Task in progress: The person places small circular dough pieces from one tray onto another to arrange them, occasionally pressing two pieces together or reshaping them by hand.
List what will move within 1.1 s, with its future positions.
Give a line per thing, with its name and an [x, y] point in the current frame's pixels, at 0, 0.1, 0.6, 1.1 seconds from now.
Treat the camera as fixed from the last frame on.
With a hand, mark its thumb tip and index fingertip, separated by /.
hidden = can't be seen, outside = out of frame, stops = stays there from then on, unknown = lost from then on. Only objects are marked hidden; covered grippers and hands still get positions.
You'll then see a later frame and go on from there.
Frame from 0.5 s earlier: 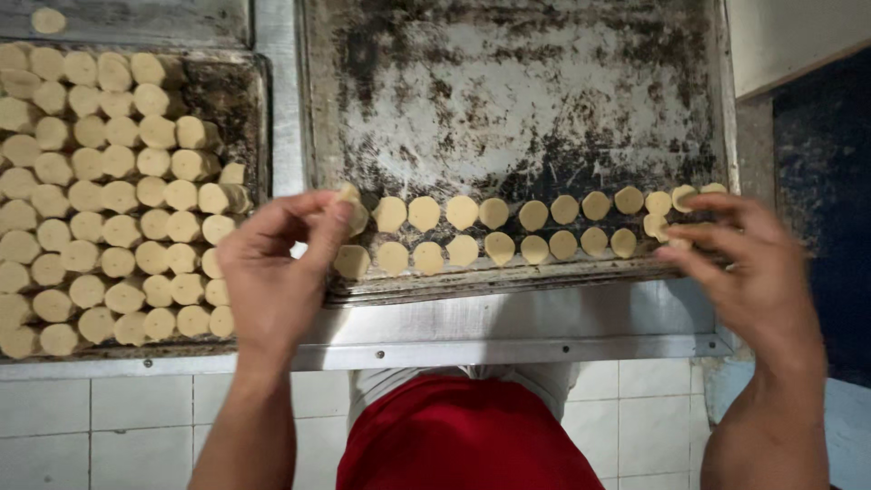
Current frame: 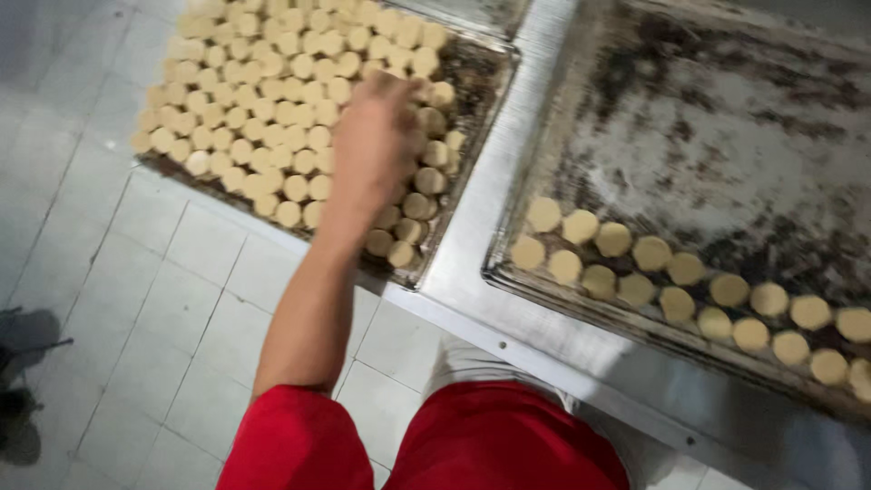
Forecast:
short stack of round dough pieces: [459, 149] [460, 147] [462, 134] [517, 175]
left hand: [412, 126]/[420, 89] [446, 151]/[442, 133] [472, 154]/[476, 120] [534, 195]/[540, 158]
right hand: [798, 343]/[818, 342] [781, 314]/[799, 313] [686, 204]/[700, 198] [551, 189]/[549, 190]

